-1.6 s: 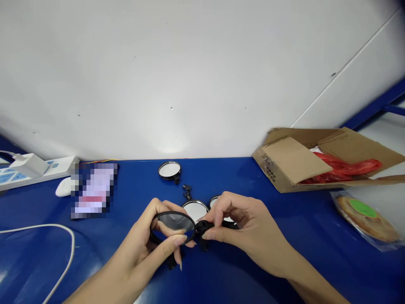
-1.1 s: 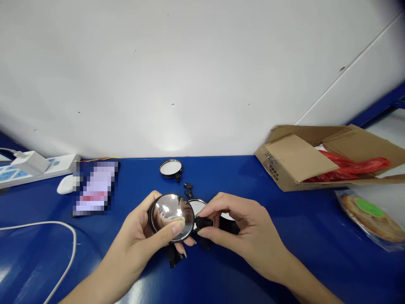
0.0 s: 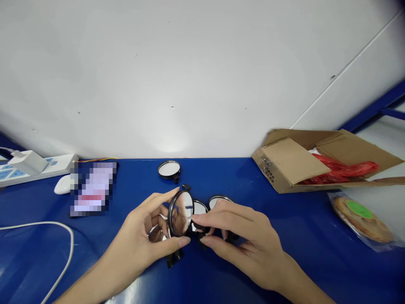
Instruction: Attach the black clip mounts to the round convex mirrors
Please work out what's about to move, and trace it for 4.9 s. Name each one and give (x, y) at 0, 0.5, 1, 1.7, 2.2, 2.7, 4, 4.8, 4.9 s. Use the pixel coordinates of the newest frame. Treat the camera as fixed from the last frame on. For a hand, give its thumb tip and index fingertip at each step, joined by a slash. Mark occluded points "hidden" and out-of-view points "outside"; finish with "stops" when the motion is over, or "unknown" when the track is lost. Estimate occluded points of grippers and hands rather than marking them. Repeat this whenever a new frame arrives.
round black-rimmed convex mirror: (181, 214) (190, 209) (191, 212) stops
black clip mount: (201, 231) (213, 217) (201, 233) (202, 238) stops
left hand: (190, 235)/(182, 190) (178, 215)/(183, 195) (167, 201)/(171, 191) (166, 200)/(167, 189) (166, 205)/(173, 183) (162, 198)/(171, 180) (154, 198)/(166, 196) (157, 198)/(170, 198) (154, 197)/(169, 199)
right hand: (204, 234)/(194, 222) (208, 218)/(201, 212) (205, 228)/(196, 229) (203, 234)/(201, 238) (195, 246)/(198, 240) (203, 209)/(194, 197) (206, 195)/(188, 186) (207, 188)/(191, 195) (210, 189)/(197, 194)

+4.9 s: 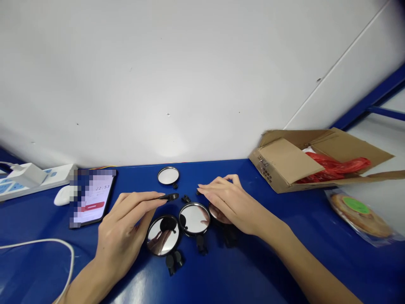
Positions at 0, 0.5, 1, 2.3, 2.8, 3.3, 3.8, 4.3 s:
round black-rimmed convex mirror: (156, 200) (155, 209) (149, 218) (164, 223) (167, 234) (166, 237) (170, 246) (166, 233)
black clip mount: (200, 192) (217, 189) (219, 183) (200, 213) (201, 224) (200, 225) (201, 232) (197, 227)
left hand: (154, 204)/(169, 204) (157, 195)/(156, 183) (142, 190)/(170, 199) (181, 228)/(187, 210) (184, 236)/(192, 221) (183, 235)/(195, 217) (182, 243)/(196, 226) (181, 232)/(179, 203)
right hand: (208, 192)/(197, 198) (217, 189)/(217, 190) (221, 183)/(221, 185) (201, 217)/(198, 210) (196, 232)/(201, 224) (200, 229)/(194, 220) (196, 239)/(193, 229) (194, 233)/(188, 221)

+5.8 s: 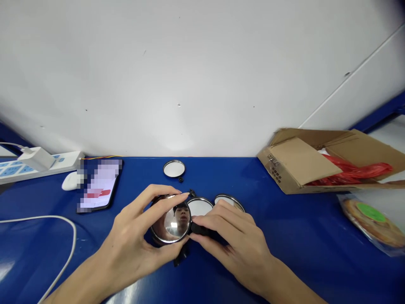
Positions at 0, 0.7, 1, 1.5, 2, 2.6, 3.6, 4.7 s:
round black-rimmed convex mirror: (171, 220) (167, 220) (161, 222) (166, 225) (168, 226) stops
black clip mount: (199, 228) (190, 233) (174, 244) (177, 250) (175, 254) (176, 256) (177, 260) (177, 260)
round black-rimmed convex mirror: (174, 169) (174, 169) (174, 169) (174, 169) (174, 169) (174, 169) (174, 169) (163, 181)
left hand: (180, 223)/(189, 197) (176, 240)/(188, 200) (165, 251)/(182, 205) (169, 257)/(185, 200) (166, 257)/(185, 196) (172, 259)/(185, 189) (170, 200)/(172, 181) (165, 193)/(173, 176)
right hand: (194, 230)/(195, 225) (208, 217)/(198, 215) (209, 217)/(199, 217) (208, 215)/(201, 220) (208, 214)/(201, 218) (209, 214)/(201, 220) (219, 198)/(203, 196) (228, 182)/(211, 184)

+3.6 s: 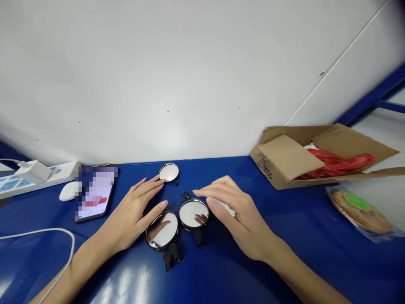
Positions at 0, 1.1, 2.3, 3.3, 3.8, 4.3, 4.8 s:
round black-rimmed convex mirror: (168, 172) (157, 185) (147, 194) (165, 223) (167, 233) (164, 225) (187, 212)
black clip mount: (186, 195) hidden (208, 187) (196, 216) (195, 223) (196, 219) (209, 217)
left hand: (164, 204)/(167, 184) (160, 197)/(168, 180) (164, 195)/(156, 184) (173, 225)/(184, 221) (170, 232)/(188, 230) (178, 229)/(175, 211) (176, 221)/(166, 187)
right hand: (208, 199)/(193, 197) (217, 182)/(204, 185) (210, 192)/(204, 192) (193, 218)/(193, 217) (191, 227)/(196, 222) (191, 226)/(189, 215) (207, 214)/(209, 219)

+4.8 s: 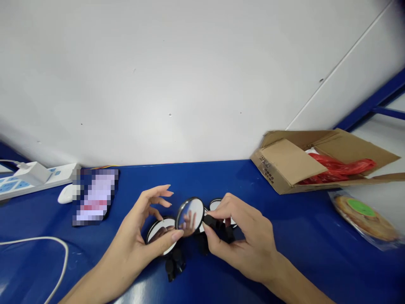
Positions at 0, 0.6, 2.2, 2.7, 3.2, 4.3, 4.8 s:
black clip mount: (212, 222) (211, 233) (205, 239) stops
left hand: (177, 226)/(168, 190) (181, 241)/(180, 202) (163, 208)/(163, 194) (163, 208)/(164, 193) (160, 210)/(167, 195) (170, 220)/(181, 216) (170, 221)/(179, 226)
right hand: (210, 219)/(212, 224) (207, 228)/(221, 240) (222, 226)/(211, 228) unknown

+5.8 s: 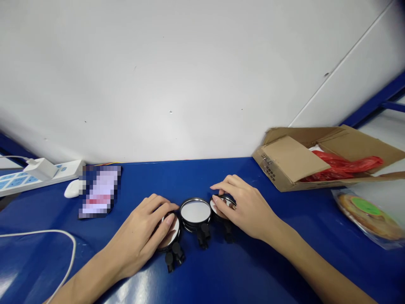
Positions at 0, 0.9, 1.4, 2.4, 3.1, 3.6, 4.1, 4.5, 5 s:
round black-rimmed convex mirror: (165, 231) (165, 230) (163, 229) (159, 229) (160, 229) (158, 229) stops
black clip mount: (170, 260) (167, 260) (165, 262) (155, 264) stops
round black-rimmed convex mirror: (196, 212) (191, 214) (191, 214) (193, 214) (193, 214) (193, 214) (193, 214) (193, 214) (185, 219)
black clip mount: (204, 233) (196, 237) (194, 237) (195, 238) (195, 238) (195, 238) (195, 238) (195, 241) (202, 234)
round convex mirror with clip: (224, 207) (217, 211) (217, 210) (219, 212) stops
left hand: (171, 216)/(183, 213) (176, 219)/(180, 218) (180, 226)/(179, 218) (174, 228)/(174, 227) (176, 225)/(176, 225) (173, 216)/(176, 210) (173, 214)/(178, 211) (171, 213)/(177, 210) (169, 230)/(187, 223)
right hand: (217, 195)/(212, 191) (200, 214)/(191, 204) (198, 218)/(188, 200) (208, 228)/(194, 182) (221, 223)/(197, 183) (213, 222)/(196, 187) (212, 236)/(186, 234) (205, 226)/(191, 235) (196, 239)/(190, 244)

